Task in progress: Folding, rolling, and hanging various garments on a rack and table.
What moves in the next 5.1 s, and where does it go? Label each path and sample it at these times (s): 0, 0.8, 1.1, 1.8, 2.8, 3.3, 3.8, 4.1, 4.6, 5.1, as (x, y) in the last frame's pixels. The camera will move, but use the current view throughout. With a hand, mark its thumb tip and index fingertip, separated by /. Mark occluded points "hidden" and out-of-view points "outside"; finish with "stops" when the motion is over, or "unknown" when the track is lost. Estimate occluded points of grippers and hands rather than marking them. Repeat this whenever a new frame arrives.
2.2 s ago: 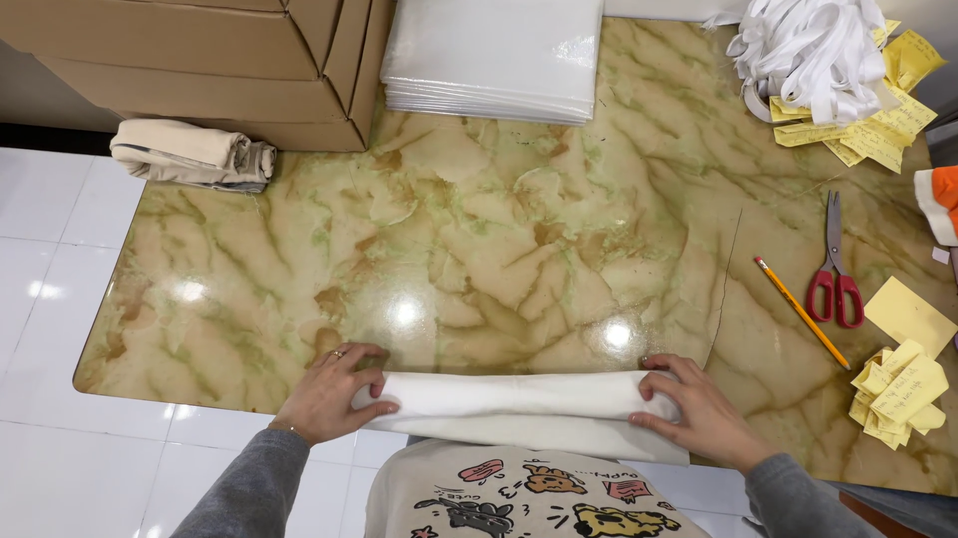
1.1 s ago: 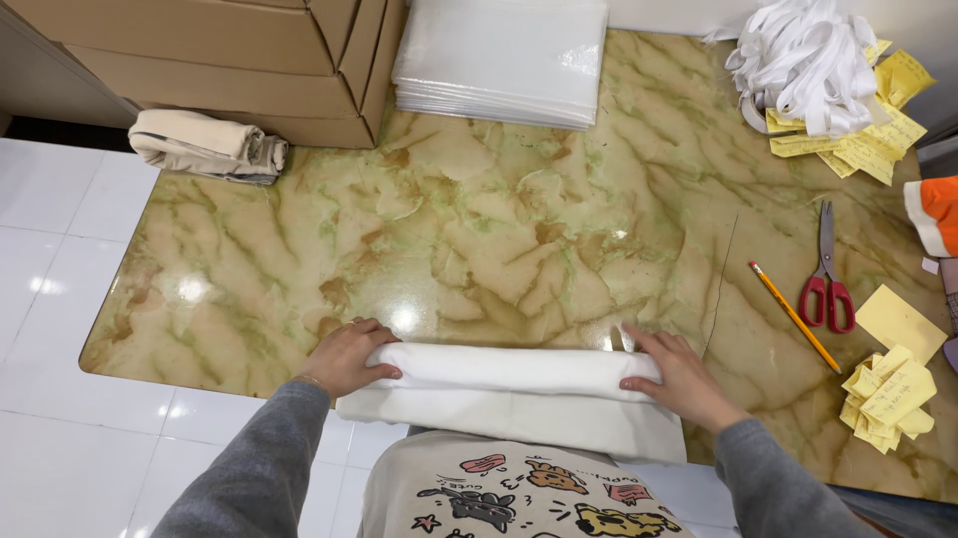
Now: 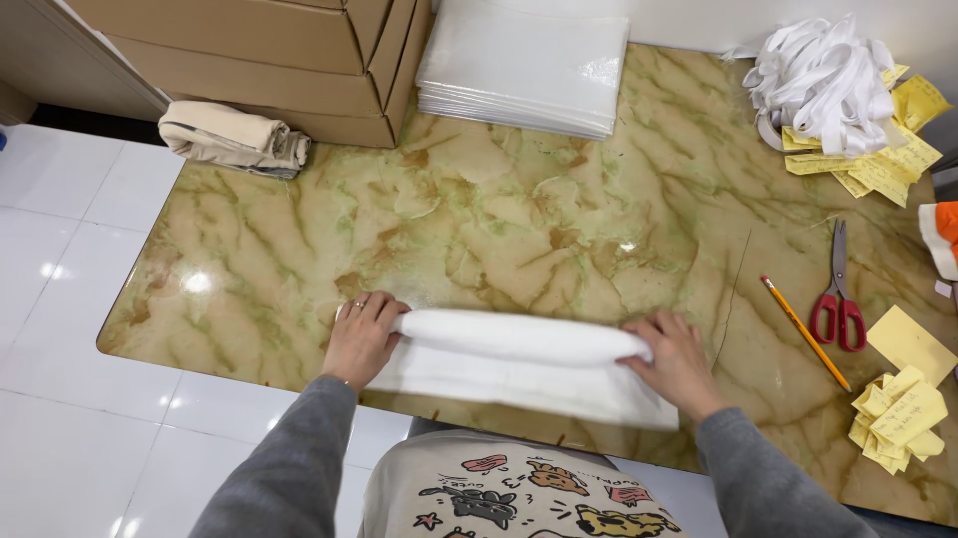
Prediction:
white garment: (521, 356) (518, 356) (503, 353) (593, 315) (304, 255) (262, 191) (252, 187) (252, 187) (252, 187) hidden
left hand: (396, 337)/(404, 312) (422, 375)/(388, 348) (411, 373)/(386, 353) (616, 332)/(621, 283) (233, 271)/(244, 227) (186, 198)/(194, 152) (217, 237)/(218, 199) (308, 275)/(296, 223) (514, 426)/(536, 375) outside
right hand: (623, 364)/(624, 333) (619, 362)/(625, 326) (512, 382)/(503, 343) (581, 358)/(581, 352) (334, 245)/(370, 245) (279, 178)/(320, 188) (395, 263)/(396, 264) (528, 349)/(537, 337) outside outside

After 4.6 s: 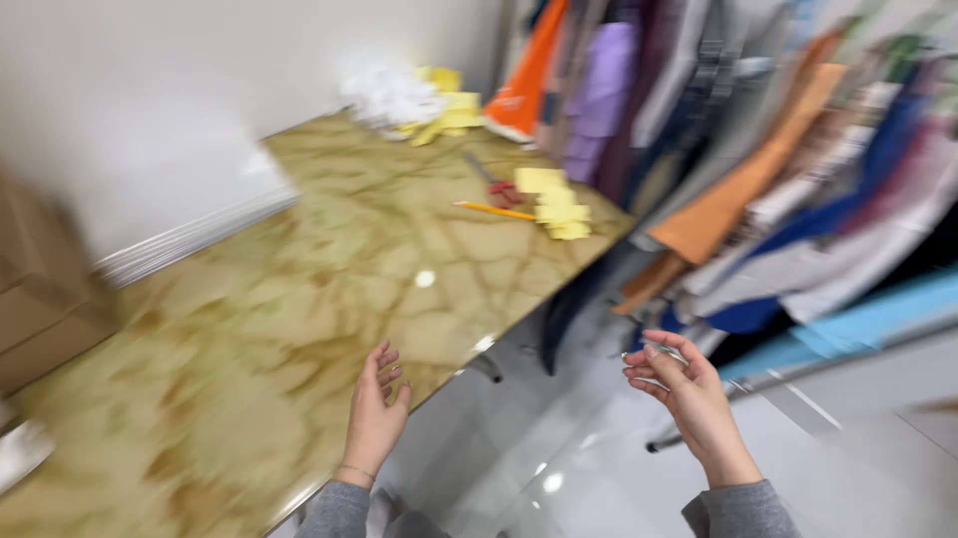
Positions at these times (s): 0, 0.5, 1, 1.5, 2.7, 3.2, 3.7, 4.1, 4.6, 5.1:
light blue polo shirt: (853, 326) (853, 326) (853, 326) (870, 326) (825, 370) (775, 378) (727, 386) (634, 403) (558, 405) (596, 389)
left hand: (404, 385)/(388, 343) (599, 294)/(619, 261) (848, 213)/(912, 203) outside outside unknown
right hand: (650, 348)/(645, 339) (817, 333)/(807, 327) outside outside outside (871, 301)/(885, 324) unknown

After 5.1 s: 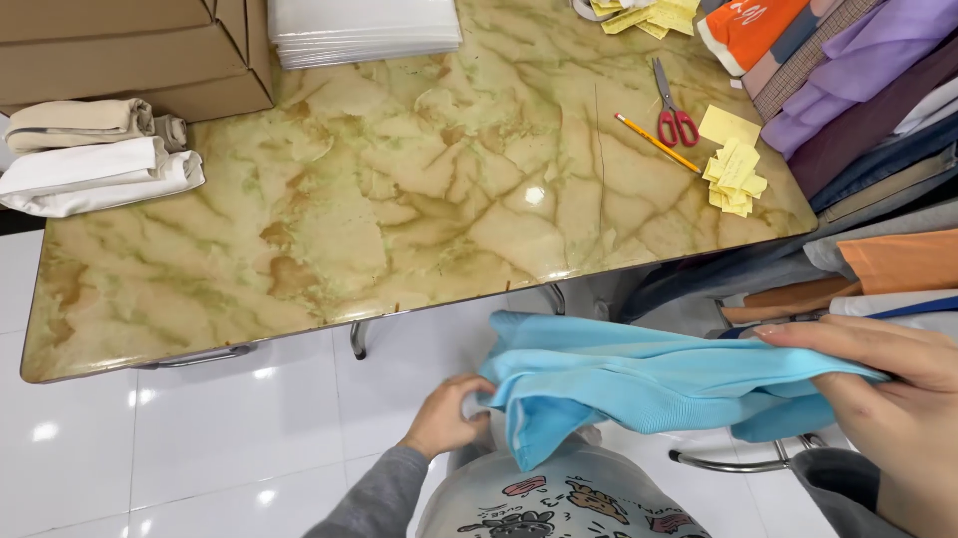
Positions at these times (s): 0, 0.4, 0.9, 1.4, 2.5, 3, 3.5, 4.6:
light blue polo shirt: (644, 381) (690, 405) (699, 382) (530, 322) (445, 179) (442, 180) (443, 180) (448, 198)
left hand: (483, 413)/(496, 396) (560, 387)/(583, 373) (449, 311)/(450, 294) (233, 313)/(226, 312) (282, 113)/(273, 124) (375, 140)/(353, 162) (393, 102)/(393, 118) (280, 179)/(259, 182)
right hand: (814, 358)/(765, 328) (849, 387)/(802, 359) (929, 379)/(902, 348) (833, 270)/(818, 248) (528, 66)/(540, 70) (485, 128)/(507, 123) (445, 74)/(456, 92) (565, 133)/(587, 140)

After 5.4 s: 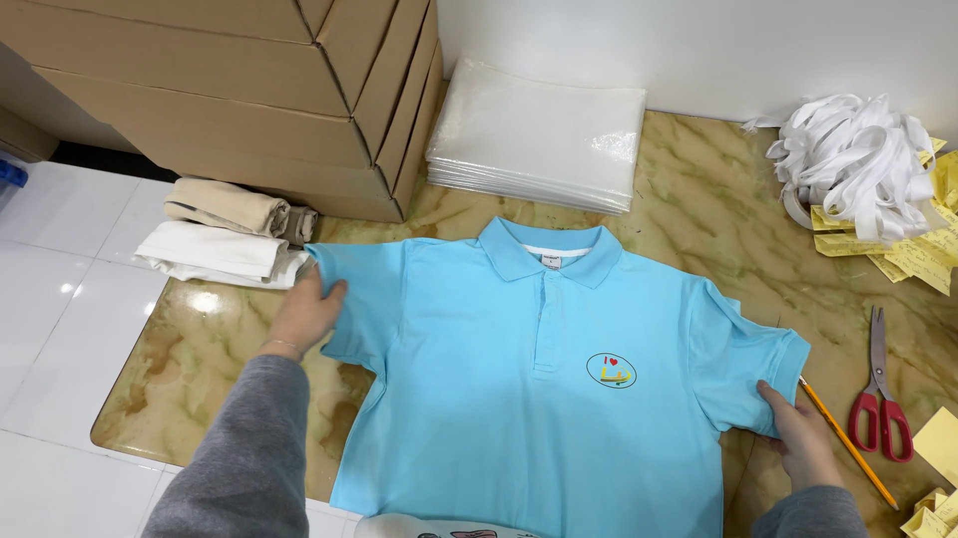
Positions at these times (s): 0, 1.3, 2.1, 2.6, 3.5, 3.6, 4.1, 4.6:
light blue polo shirt: (542, 392) (539, 380) (534, 403) (537, 408) (528, 450) (528, 454) (533, 462) (525, 482)
left hand: (345, 281)/(340, 278) (425, 259)/(398, 243) (383, 311)/(410, 317) (423, 309)/(427, 297) (390, 380)/(400, 372) (388, 396)/(398, 390) (396, 402)/(411, 381) (392, 438)/(394, 420)
right hand: (758, 381)/(768, 393) (701, 292)/(721, 296) (720, 362)/(695, 357) (676, 345)/(672, 335) (695, 420)/(687, 414) (690, 441)/(676, 432) (676, 451)/(676, 438) (675, 503)/(683, 482)

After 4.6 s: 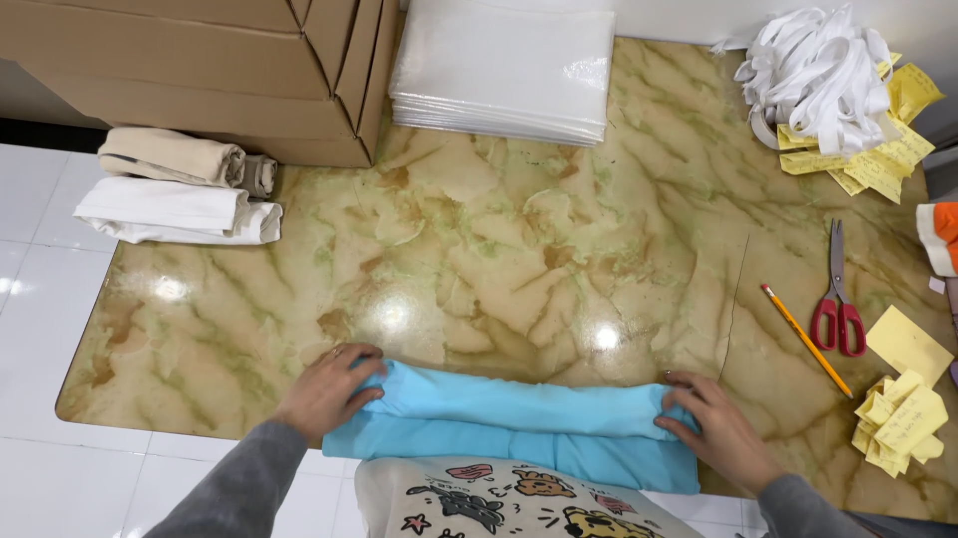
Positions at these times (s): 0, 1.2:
left hand: (380, 393)/(380, 376) (381, 380)/(391, 352)
right hand: (659, 425)/(666, 406) (650, 430)/(651, 386)

